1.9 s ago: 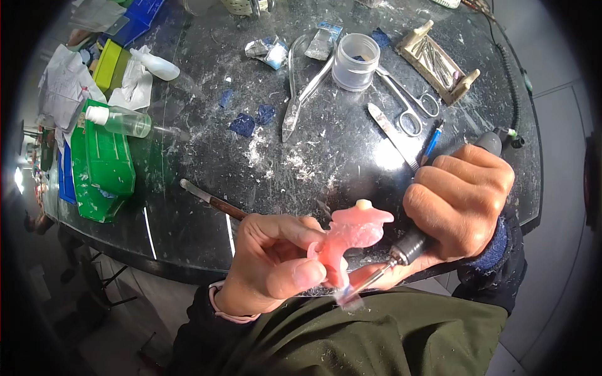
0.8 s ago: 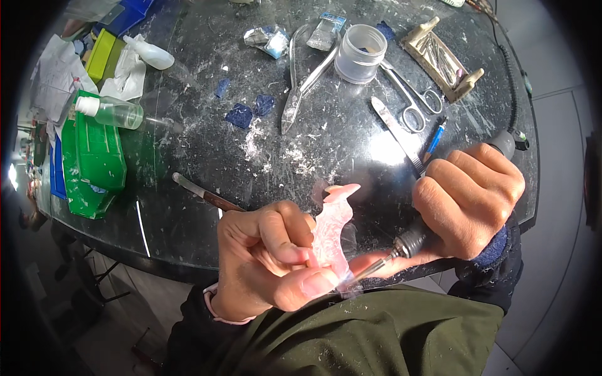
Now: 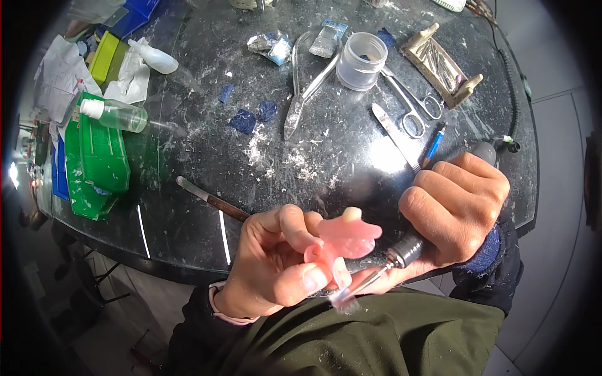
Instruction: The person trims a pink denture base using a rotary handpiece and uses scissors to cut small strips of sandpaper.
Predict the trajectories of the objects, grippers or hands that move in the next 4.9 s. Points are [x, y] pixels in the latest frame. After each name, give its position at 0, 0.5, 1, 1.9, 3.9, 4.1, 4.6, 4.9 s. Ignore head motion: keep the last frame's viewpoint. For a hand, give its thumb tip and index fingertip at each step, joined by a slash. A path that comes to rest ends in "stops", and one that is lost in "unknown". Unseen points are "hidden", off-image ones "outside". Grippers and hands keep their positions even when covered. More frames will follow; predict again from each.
pink denture base: [340, 243] [319, 270] [323, 268] [300, 287] [337, 277] [353, 267] [356, 259] [356, 258]
black rotary handpiece: [429, 223] [439, 210] [439, 209] [437, 221] [449, 264] [457, 262] [457, 256] [456, 253]
worn sandpaper scrap: [343, 301] [335, 280] [335, 277] [346, 304] [386, 374] [401, 374] [406, 368] [405, 365]
left hand: [317, 270]/[325, 222] [316, 276]/[323, 248] [322, 272]/[328, 248] [303, 299]/[340, 248] [340, 243]/[357, 225] [284, 263]/[316, 235] [323, 288]/[324, 239] [320, 275]/[318, 234]
right hand: [355, 281]/[434, 213] [351, 287]/[450, 218] [350, 281]/[453, 214] [365, 284]/[444, 220] [372, 254]/[381, 216] [373, 256]/[401, 210] [375, 247]/[417, 213] [379, 239]/[415, 211]

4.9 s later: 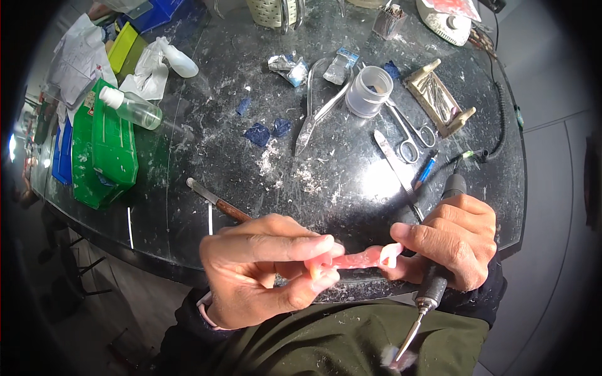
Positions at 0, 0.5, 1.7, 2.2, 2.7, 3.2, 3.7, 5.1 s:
pink denture base: [356, 259] [360, 261] [329, 252] [329, 266] [321, 264] [309, 254] [308, 260] [342, 210]
black rotary handpiece: [441, 258] [435, 256] [426, 235] [434, 228] [434, 234] [432, 237] [427, 242] [481, 45]
worn sandpaper scrap: [398, 358] [388, 354] [337, 298] [342, 276] [339, 282] [337, 288] [337, 298] hidden
left hand: [323, 274]/[327, 235] [340, 290]/[340, 264] [336, 274]/[327, 289] [335, 272]/[341, 291] [328, 264]/[331, 278] [321, 290]/[324, 289] [326, 286]/[324, 288] [319, 257]/[315, 228]
right hand: [374, 246]/[408, 221] [393, 248]/[379, 218] [362, 290]/[409, 222] [364, 275]/[429, 222] [364, 273]/[433, 228] [356, 276]/[429, 231] [346, 284]/[429, 237] [462, 30]/[476, 36]

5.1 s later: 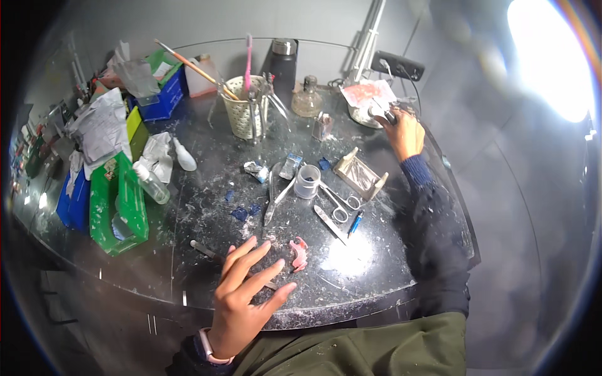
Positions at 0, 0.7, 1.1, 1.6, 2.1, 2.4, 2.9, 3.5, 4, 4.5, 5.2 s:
black rotary handpiece: [395, 120] [390, 116] [317, 267] [302, 299] [386, 222] [366, 114] [336, 112] [336, 106] [300, 157] [305, 220] [337, 125]
pink and white plastic packet: [368, 93] [366, 95] [331, 124] [331, 124] [331, 124] [338, 117] [336, 125] [334, 133] [341, 132] stops
worn sandpaper scrap: hidden hidden [281, 267] [249, 309] hidden hidden hidden hidden hidden hidden hidden
left hand: [288, 286]/[281, 262] [213, 290]/[209, 283] [259, 300]/[233, 263] [246, 313]/[237, 308] unknown
right hand: [379, 114]/[391, 114] [375, 114]/[387, 108] [286, 301]/[304, 260] [269, 327]/[298, 292] [350, 226]/[377, 217] [344, 120]/[348, 109] [323, 116]/[328, 108] [326, 113]/[326, 97] [289, 161]/[280, 147] [292, 227]/[277, 205] [326, 128]/[343, 93]

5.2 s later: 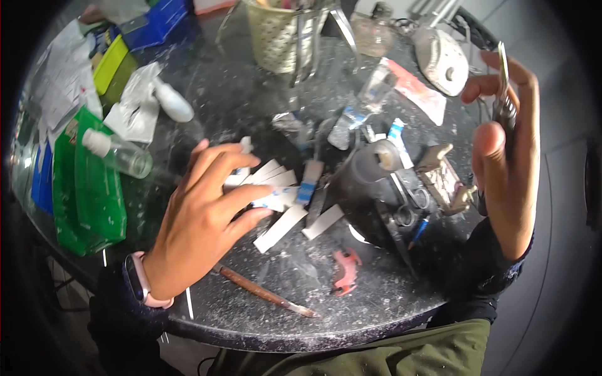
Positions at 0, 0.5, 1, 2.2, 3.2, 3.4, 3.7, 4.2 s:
black rotary handpiece: [503, 127] [563, 169] hidden hidden [475, 192] stops
steel scissors: [403, 196] [403, 196] [403, 196] [403, 196] [403, 196] [422, 196] [425, 189] [444, 207]
rectangular brown sandpaper piece: hidden [247, 147] [249, 152] [271, 129] [292, 129] [266, 103] [258, 109] [249, 114]
bunch of white-backed sandpaper strips: [279, 191] [274, 209] stops
left hand: [258, 210]/[260, 185] [228, 157]/[225, 158] [240, 197]/[241, 176] [235, 163]/[228, 145] [214, 165]/[235, 131] [186, 126]/[210, 93] [182, 124]/[200, 89] [202, 141]/[211, 100]
right hand: [471, 114]/[481, 55] [577, 120]/[574, 99] [470, 163]/[475, 157] [384, 55]/[387, 46] [428, 210]/[440, 195] [430, 209]/[442, 195] [438, 207]/[444, 196] [448, 214]/[445, 204]

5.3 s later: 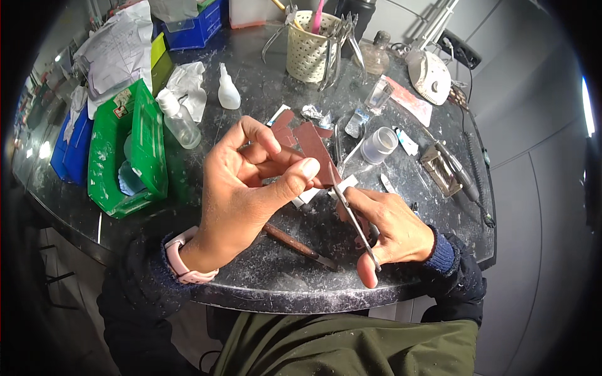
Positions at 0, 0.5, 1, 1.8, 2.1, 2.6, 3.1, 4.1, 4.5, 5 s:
black rotary handpiece: [459, 172] [459, 172] [459, 172] [459, 172] [459, 172] [459, 172] [459, 172] [459, 172] [459, 172] [474, 168]
steel scissors: [346, 205] [343, 197] [347, 203] [367, 167] [351, 180] stops
rectangular brown sandpaper piece: [316, 153] [317, 147] [327, 171] [276, 133] stops
narrow brown sandpaper strip: hidden hidden hidden [323, 188] [312, 165] [351, 248] [367, 357] [360, 326] [347, 314] [307, 325]
left hand: [309, 162]/[269, 141] [305, 164]/[267, 133] [320, 188]/[280, 145] [320, 199]/[301, 147] [310, 178]/[313, 139] [342, 261]/[343, 251] [339, 357]/[365, 359] [353, 338]/[353, 330] [339, 315]/[342, 312] [295, 325]/[304, 320]
right hand: [352, 286]/[355, 214] [346, 271]/[362, 222] [348, 281]/[359, 227] [355, 230]/[377, 195] [381, 189]/[383, 165] [364, 255]/[365, 242] [364, 353]/[360, 350] [363, 323]/[362, 320] [399, 267]/[403, 263] [465, 158]/[469, 135]

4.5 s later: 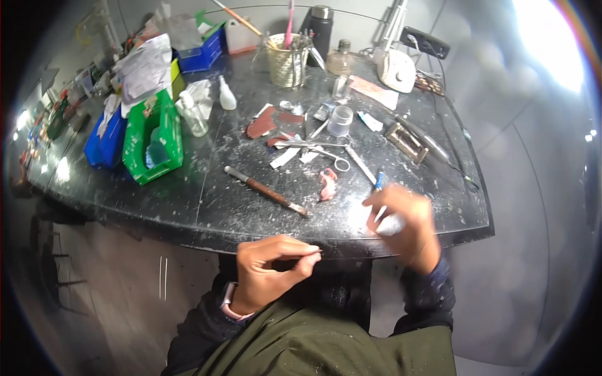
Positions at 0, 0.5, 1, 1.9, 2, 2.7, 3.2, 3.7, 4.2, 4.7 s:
pink denture base: [327, 184] [327, 184] [327, 184] [327, 184] [327, 184] [327, 184] [327, 184] [327, 184] [334, 181] [310, 153]
black rotary handpiece: [430, 143] [435, 128] [362, 257] [354, 275] [354, 277] [350, 289] [359, 286] [352, 285] [408, 114] [408, 120]
narrow brown sandpaper strip: [318, 251] [269, 230] [297, 229] [281, 256] [281, 257] [282, 272] [297, 272] [300, 271] [358, 153] [386, 86]
left hand: [312, 253]/[313, 248] [259, 229]/[267, 225] [280, 232]/[286, 226] [279, 254]/[280, 248] [277, 256]/[281, 250] [292, 264]/[285, 270] [288, 272]/[287, 261] [291, 284]/[295, 266] [334, 206]/[334, 191] [302, 163]/[309, 155]
right hand: [367, 212]/[368, 206] [431, 128]/[429, 105] [349, 258]/[339, 224] [353, 275]/[321, 252] [354, 273]/[321, 255] [349, 283]/[311, 266] [354, 283]/[321, 269] [352, 284]/[324, 260] [385, 117]/[399, 107] [388, 127]/[402, 121]

